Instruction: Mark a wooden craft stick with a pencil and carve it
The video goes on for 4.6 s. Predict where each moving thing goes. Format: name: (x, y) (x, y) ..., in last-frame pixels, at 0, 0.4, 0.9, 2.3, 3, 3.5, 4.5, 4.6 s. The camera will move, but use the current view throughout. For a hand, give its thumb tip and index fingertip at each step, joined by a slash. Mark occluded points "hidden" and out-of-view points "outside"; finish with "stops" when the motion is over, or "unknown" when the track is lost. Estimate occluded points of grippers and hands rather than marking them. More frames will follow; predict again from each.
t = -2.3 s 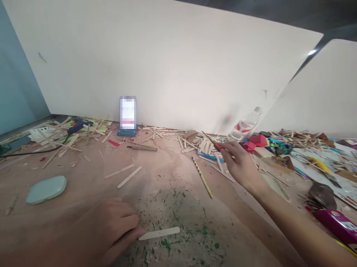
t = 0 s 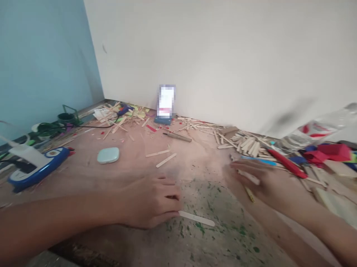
wooden craft stick: (195, 218) (196, 222) (193, 227) (190, 210) (190, 213) (188, 214) stops
olive-handled carving knife: (178, 136) (179, 139) (207, 143) (229, 201) (227, 212) (223, 215) (223, 219) (223, 219)
left hand: (180, 213)/(177, 214) (179, 211)/(179, 216) (173, 207)/(175, 214) (180, 206)/(181, 207) (179, 205)/(180, 211) (177, 204)/(179, 212) (175, 202)/(173, 214) (173, 202)/(173, 214)
right hand: (237, 174)/(227, 169) (182, 152)/(181, 144) (196, 144)/(195, 142) (208, 202)/(202, 192) (197, 212)/(191, 205) (193, 215)/(189, 209) (193, 217)/(188, 215) (193, 217)/(188, 216)

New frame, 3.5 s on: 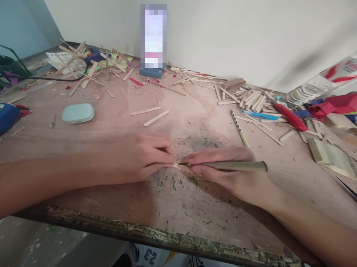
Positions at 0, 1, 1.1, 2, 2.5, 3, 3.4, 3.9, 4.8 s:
wooden craft stick: (184, 169) (182, 169) (182, 169) (182, 169) (181, 168) (182, 169) (183, 169) (183, 168) (181, 152)
olive-handled carving knife: (225, 166) (224, 171) (224, 172) (224, 176) (226, 178) (229, 179) (231, 178) (232, 178) (248, 158)
left hand: (171, 160)/(173, 168) (169, 159)/(168, 170) (166, 159)/(168, 170) (168, 158)/(171, 171) (168, 158)/(170, 170) (168, 158)/(169, 170) (168, 158)/(170, 171) (169, 159)/(169, 170) (175, 174)/(183, 175)
right hand: (190, 169)/(186, 163) (190, 171)/(184, 170) (189, 171)/(184, 171) (188, 172)/(187, 173) (189, 171)/(190, 175) (192, 171)/(192, 176) (193, 174)/(195, 178) (193, 172)/(194, 177) (202, 153)/(198, 155)

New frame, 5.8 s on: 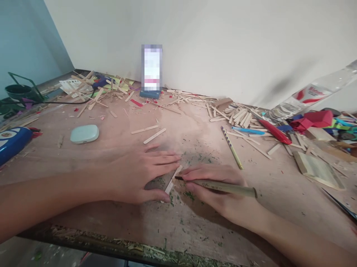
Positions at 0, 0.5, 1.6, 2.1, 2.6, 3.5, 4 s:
wooden craft stick: (172, 182) (167, 188) (166, 189) (166, 188) (166, 189) (175, 183) (176, 184)
olive-handled carving knife: (219, 186) (212, 187) (211, 193) (210, 190) (210, 194) (223, 179) (227, 177)
left hand: (170, 200)/(182, 168) (170, 200)/(186, 170) (170, 198)/(183, 167) (170, 198)/(184, 167) (168, 196)/(183, 169) (163, 158)/(181, 152) (164, 170)/(181, 172)
right hand: (186, 183)/(179, 182) (182, 185)/(175, 186) (180, 189)/(175, 190) (180, 186)/(174, 187) (179, 188)/(174, 192) (191, 173)/(187, 174) (195, 170)/(193, 173)

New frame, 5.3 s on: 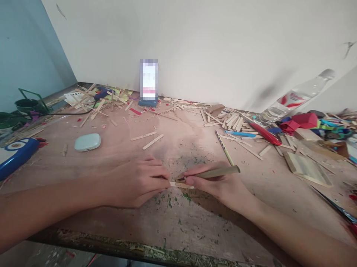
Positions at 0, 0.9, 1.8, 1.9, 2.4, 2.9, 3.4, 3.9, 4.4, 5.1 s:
olive-handled carving knife: (210, 174) (208, 177) (210, 182) (210, 183) (210, 181) (212, 183) (213, 181) (213, 180) (214, 180) (217, 191)
left hand: (163, 187)/(169, 192) (159, 182)/(172, 189) (160, 185)/(171, 191) (159, 185)/(170, 190) (157, 184)/(168, 189) (153, 183)/(166, 190) (150, 183)/(165, 191) (151, 183)/(167, 192) (150, 184)/(166, 190) (163, 197)/(175, 204)
right hand: (185, 180)/(182, 178) (183, 182)/(179, 182) (183, 184)/(179, 184) (183, 185)/(180, 185) (181, 185)/(182, 187) (181, 184)/(183, 189) (182, 184)/(185, 187) (183, 183)/(184, 184) (184, 184)/(184, 184) (187, 190)/(184, 194)

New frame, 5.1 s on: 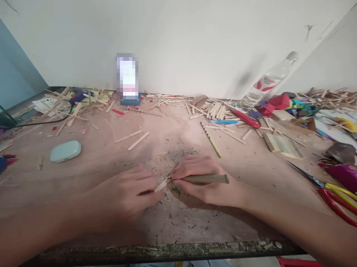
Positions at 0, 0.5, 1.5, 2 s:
olive-handled carving knife: (201, 179) (197, 169) (199, 169) (202, 162)
left hand: (150, 194)/(163, 199) (168, 200)/(170, 163) (170, 202)/(173, 164) (170, 203)/(173, 163)
right hand: (173, 183)/(171, 188) (171, 175)/(171, 178) (171, 176)/(174, 180) (173, 169)/(177, 170)

